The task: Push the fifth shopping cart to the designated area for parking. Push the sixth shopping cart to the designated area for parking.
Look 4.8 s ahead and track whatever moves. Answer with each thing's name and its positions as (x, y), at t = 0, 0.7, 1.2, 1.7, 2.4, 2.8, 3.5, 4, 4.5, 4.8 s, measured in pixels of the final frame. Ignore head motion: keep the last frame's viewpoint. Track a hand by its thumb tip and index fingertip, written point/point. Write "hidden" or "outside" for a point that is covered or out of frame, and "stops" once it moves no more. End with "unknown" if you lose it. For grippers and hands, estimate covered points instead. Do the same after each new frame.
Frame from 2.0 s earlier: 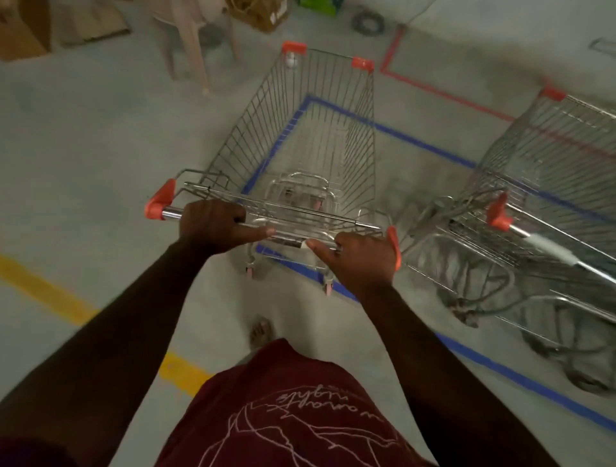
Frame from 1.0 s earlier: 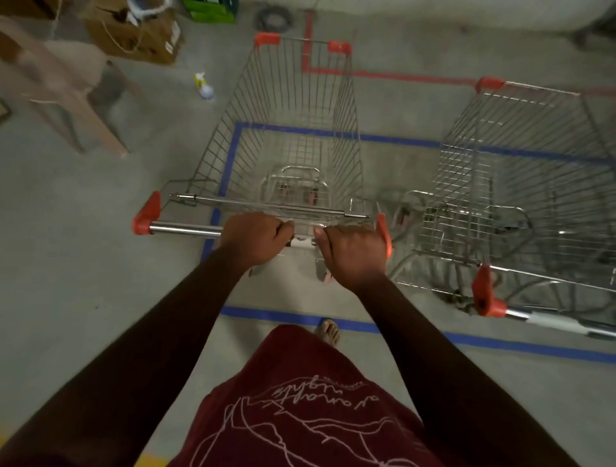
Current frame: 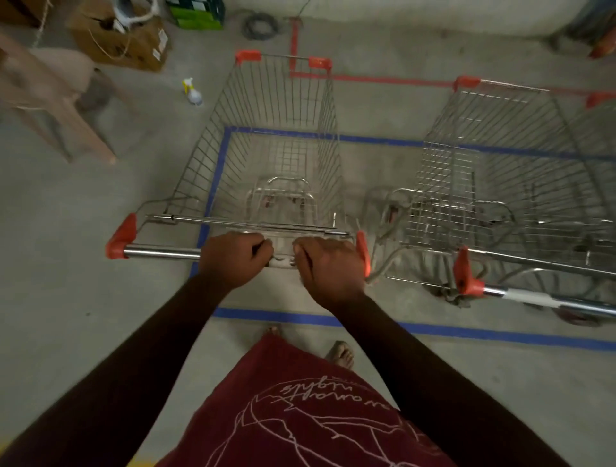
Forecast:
wire shopping cart with orange corners: (265, 164) (264, 160) (274, 162) (281, 164) (272, 164) (276, 166) (280, 167) (278, 166) (273, 167) (273, 167)
wire shopping cart with orange corners: (505, 188) (517, 189) (500, 193) (442, 181) (449, 188) (443, 185) stops
left hand: (266, 240)/(253, 251) (381, 263)/(345, 264) (372, 277)/(340, 282) (384, 286)/(354, 292) (372, 305)/(357, 277) (375, 310)/(359, 285) (398, 304)/(382, 277) (400, 306)/(377, 273) (451, 320)/(456, 299) (522, 345)/(534, 322)
right hand: (302, 247)/(305, 250) (442, 286)/(476, 248) (438, 292)/(448, 288) (395, 284)/(405, 298) (393, 303)/(403, 282) (386, 301)/(396, 282) (409, 300)/(415, 285) (407, 302)/(412, 281) (480, 336)/(485, 308) (565, 362)/(579, 335)

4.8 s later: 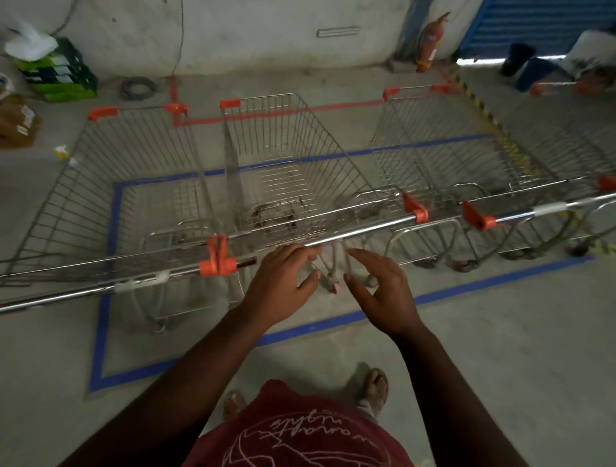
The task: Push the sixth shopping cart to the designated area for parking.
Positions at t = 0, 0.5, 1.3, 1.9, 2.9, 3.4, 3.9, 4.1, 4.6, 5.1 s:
wire shopping cart with orange corners: (284, 175) (284, 175) (284, 175) (279, 180) (266, 184) (259, 185) (249, 185) stops
wire shopping cart with orange corners: (448, 159) (448, 159) (453, 160) (425, 156) (412, 152) (410, 154) (405, 155) stops
wire shopping cart with orange corners: (568, 149) (568, 149) (568, 149) (568, 149) (568, 149) (568, 149) (568, 149) (568, 149) (568, 149) (609, 140)
left hand: (316, 272)/(319, 251) (441, 231)/(441, 217) (427, 218)/(418, 199) (433, 215)/(414, 202) (434, 217)/(410, 205) (433, 219)/(411, 202) (475, 196)/(463, 184) (552, 192)/(549, 179) outside outside
right hand: (348, 274)/(351, 251) (485, 241)/(492, 214) (495, 199)/(502, 217) (456, 195)/(467, 209) (451, 206)/(458, 209) (452, 206)/(450, 203) (518, 191)/(513, 186) (576, 193)/(571, 186) outside outside

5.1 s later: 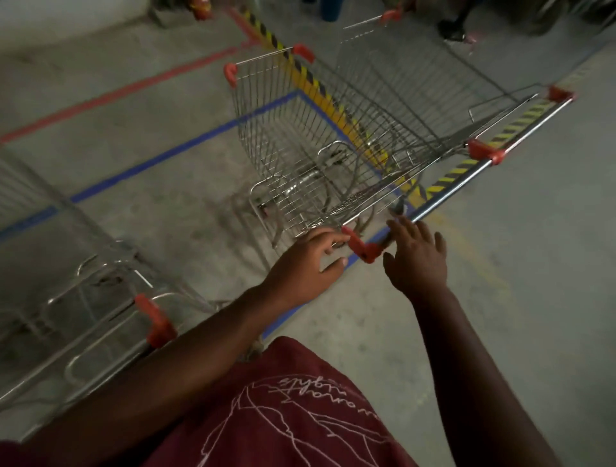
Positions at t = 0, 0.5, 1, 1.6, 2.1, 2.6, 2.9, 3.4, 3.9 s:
wire shopping cart with orange corners: (43, 279) (43, 279) (43, 279) outside outside outside outside outside outside
wire shopping cart with orange corners: (322, 144) (379, 139) (355, 145) (261, 150) (226, 158) (203, 167) (211, 168) (215, 173) (203, 184)
left hand: (344, 259)/(349, 236) (361, 242)/(349, 223) (301, 254)/(277, 239) (193, 311)/(135, 305) (207, 317)/(134, 298) (211, 310)/(136, 288) (210, 307)/(134, 288) (204, 322)/(135, 286) (183, 324)/(134, 286)
right hand: (389, 256)/(390, 221) (382, 241)/(392, 228) (340, 245)/(353, 236) (282, 235)/(294, 223) (259, 257)/(271, 242) (253, 254)/(259, 240) (248, 263)/(257, 248) (267, 266)/(273, 248) (261, 269)/(263, 255)

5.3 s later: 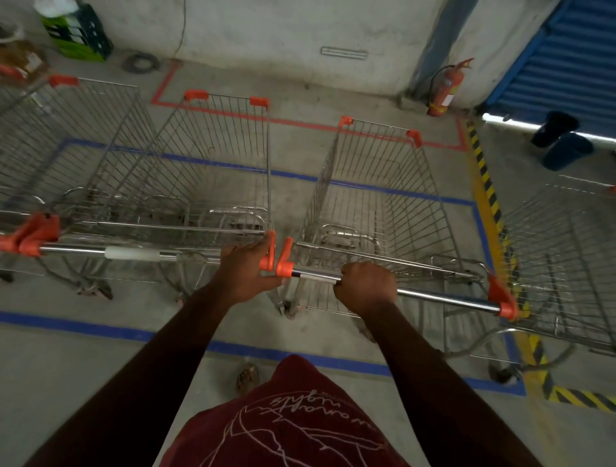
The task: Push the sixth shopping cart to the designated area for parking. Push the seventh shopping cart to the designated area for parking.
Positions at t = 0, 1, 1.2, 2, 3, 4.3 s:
wire shopping cart with orange corners: (568, 265) (568, 265) (568, 265) (568, 265) (568, 265) outside
left hand: (289, 279)/(269, 228) (286, 280)/(263, 230) (286, 277)/(263, 230) (285, 281)/(265, 232) (519, 318)/(527, 293) outside
right hand: (341, 282)/(348, 276) (350, 282)/(366, 280) (350, 282)/(367, 283) (339, 289)/(356, 283) (548, 330)/(549, 313) outside

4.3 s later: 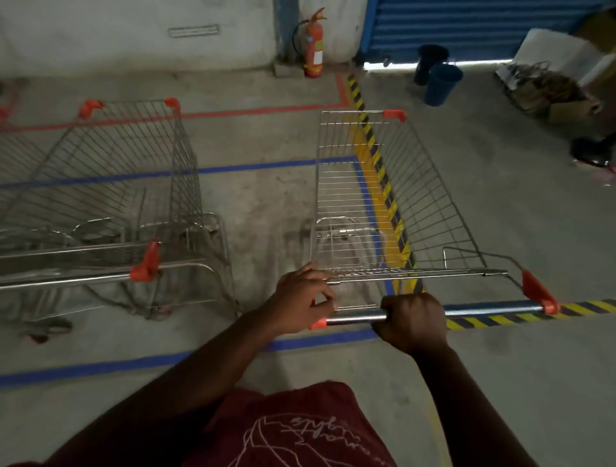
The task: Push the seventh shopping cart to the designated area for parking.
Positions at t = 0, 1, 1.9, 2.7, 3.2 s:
wire shopping cart with orange corners: (385, 212) (330, 186) (302, 182) (303, 177) (295, 175)
left hand: (338, 303)/(334, 298) (179, 284)/(154, 245) (155, 287)/(147, 249) (155, 283)/(148, 251) (152, 281)/(144, 251)
right hand: (383, 336)/(399, 328) (271, 274)/(286, 269) (237, 275)/(252, 270) (240, 274)/(254, 269) (201, 278)/(219, 249)

